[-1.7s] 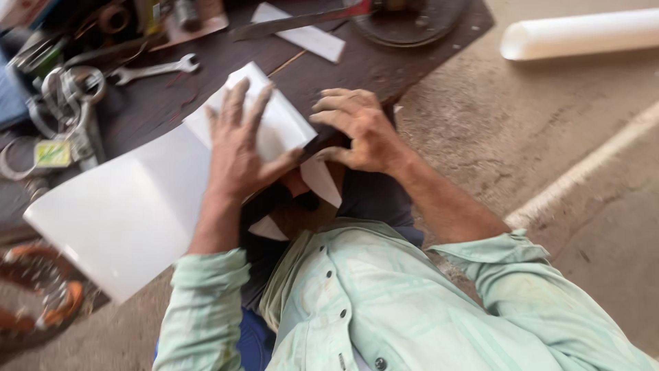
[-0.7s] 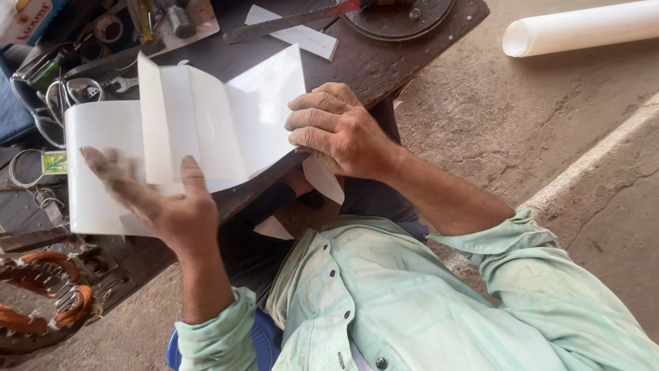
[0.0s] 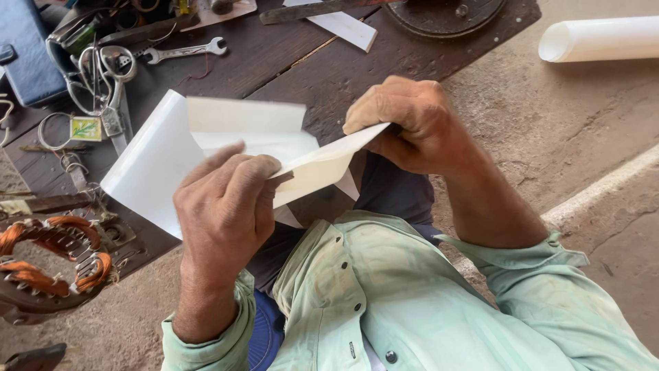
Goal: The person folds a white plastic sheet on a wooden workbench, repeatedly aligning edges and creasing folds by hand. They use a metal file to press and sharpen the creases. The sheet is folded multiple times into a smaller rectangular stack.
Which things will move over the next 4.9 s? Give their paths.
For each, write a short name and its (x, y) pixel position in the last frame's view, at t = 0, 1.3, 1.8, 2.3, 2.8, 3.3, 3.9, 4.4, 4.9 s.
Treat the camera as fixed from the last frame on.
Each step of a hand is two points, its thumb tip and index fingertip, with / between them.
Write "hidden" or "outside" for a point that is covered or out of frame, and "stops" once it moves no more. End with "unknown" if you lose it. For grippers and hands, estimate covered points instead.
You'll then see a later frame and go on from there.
large white plastic sheet: (221, 149) (315, 121) (291, 141) (280, 140) (283, 128) (264, 141) (265, 127) (267, 125) (260, 128)
left hand: (276, 167)/(271, 172) (211, 143)/(169, 110) (463, 304)/(477, 306) (576, 239)/(556, 266) (362, 166)/(361, 130) (343, 137)/(340, 115) (249, 164)/(237, 134) (264, 155)/(242, 131) (248, 169)/(233, 150)
right hand: (350, 141)/(351, 128) (395, 71)/(405, 49) (393, 70)/(392, 61) (390, 68)/(390, 64) (394, 68)/(394, 58) (387, 74)/(377, 50) (332, 126)/(297, 115) (298, 153)/(275, 130) (302, 112)/(300, 72)

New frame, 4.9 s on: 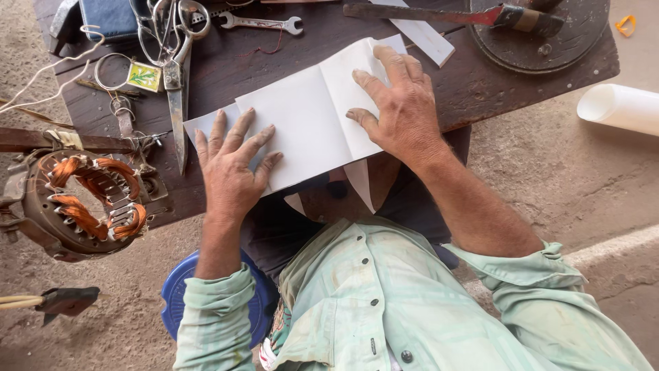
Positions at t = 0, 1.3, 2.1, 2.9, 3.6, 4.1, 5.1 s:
large white plastic sheet: (304, 122) (323, 123) (330, 121) (321, 124) (319, 121) (318, 119) (323, 112)
left hand: (282, 157)/(272, 136) (286, 170)/(284, 147) (331, 147)/(333, 112) (328, 153)/(325, 118) stops
right hand: (348, 116)/(357, 77) (338, 125)/(341, 100) (352, 109)/(367, 80) (346, 110)/(360, 79) (344, 100)/(367, 57) (345, 100)/(370, 55) (346, 94)/(368, 48)

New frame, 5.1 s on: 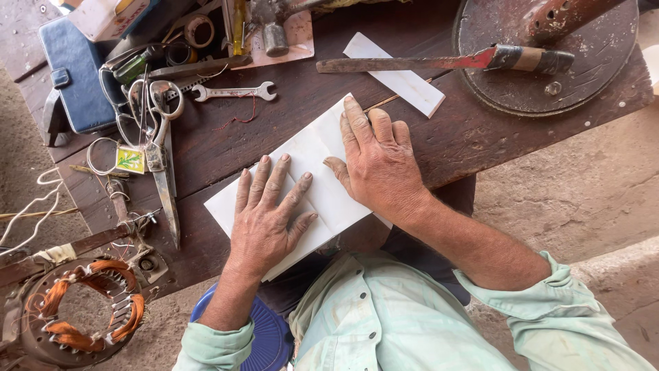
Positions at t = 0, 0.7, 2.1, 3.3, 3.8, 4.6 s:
large white plastic sheet: (307, 183) (310, 176) (317, 182) (313, 166) (309, 161) (299, 168)
left hand: (317, 216)/(311, 180) (319, 212)/(312, 176) (317, 216)/(309, 173) (300, 263)/(307, 181) (312, 235)/(297, 173) (250, 196)/(168, 181)
right hand: (328, 164)/(346, 114) (331, 159)/(350, 107) (342, 154)/(362, 110) (348, 128)/(368, 95) (339, 140)/(371, 96) (342, 151)/(371, 97)

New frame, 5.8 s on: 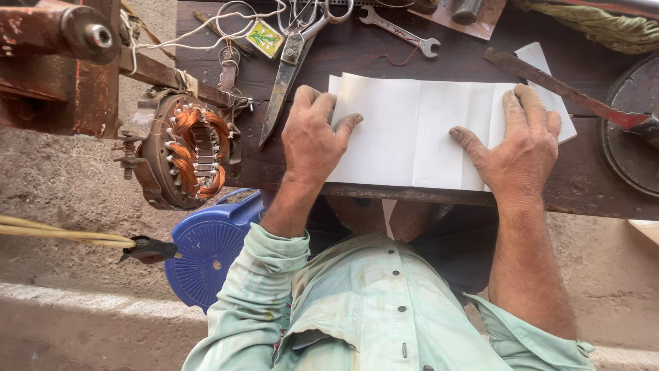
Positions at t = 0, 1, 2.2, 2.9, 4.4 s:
left hand: (362, 119)/(335, 110) (344, 119)/(328, 137) (431, 149)/(418, 107) (417, 167)/(416, 113) (379, 207)/(425, 114)
right hand: (448, 134)/(509, 105) (457, 136)/(507, 107) (456, 146)/(508, 107) (464, 143)/(503, 108) (463, 131)/(509, 109)

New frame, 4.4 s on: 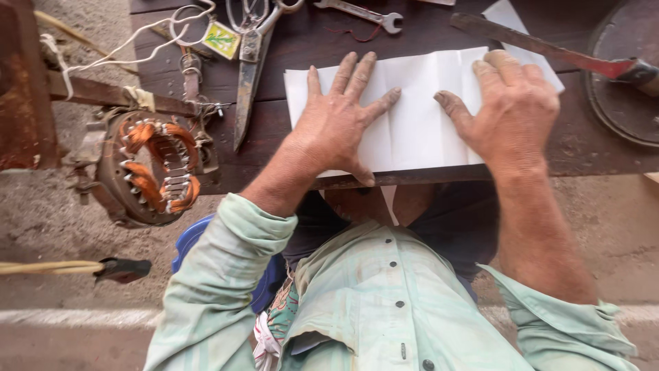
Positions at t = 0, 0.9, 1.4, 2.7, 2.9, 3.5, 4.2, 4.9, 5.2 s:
left hand: (364, 192)/(398, 90) (408, 165)/(392, 94) (409, 141)/(392, 100) (428, 142)/(434, 104) (428, 142)/(435, 103) (391, 140)/(396, 108) (420, 139)/(435, 111) (435, 140)/(436, 114) (441, 138)/(439, 109)
right hand: (441, 103)/(485, 72) (433, 134)/(469, 75) (434, 124)/(470, 74) (465, 97)/(480, 67) (468, 92)/(480, 64) (466, 104)/(478, 64) (467, 107)/(480, 65) (455, 102)/(481, 63) (457, 121)/(482, 91)

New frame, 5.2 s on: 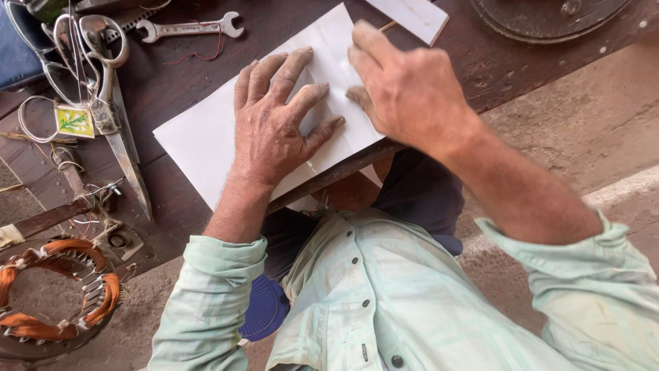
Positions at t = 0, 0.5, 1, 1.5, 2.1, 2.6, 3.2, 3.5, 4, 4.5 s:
large white plastic sheet: (283, 111) (282, 120) (283, 124) (283, 120) (277, 121) (275, 127) (279, 126) (272, 124) (278, 128) (265, 139)
left hand: (341, 120)/(324, 91) (341, 122)/(329, 86) (322, 110)/(313, 66) (276, 158)/(262, 116) (279, 121)/(266, 108) (302, 92)/(308, 51) (306, 102)/(329, 61) (305, 103)/(324, 79) (297, 105)/(325, 68) (308, 104)/(320, 64)
right hand: (348, 96)/(359, 54) (401, 163)/(398, 136) (290, 109)/(274, 79) (286, 113)/(289, 54) (321, 89)/(303, 76) (329, 86)/(320, 79) (345, 88)/(341, 77) (350, 91)/(349, 86) (348, 95)/(351, 90) (324, 24)/(318, 14)

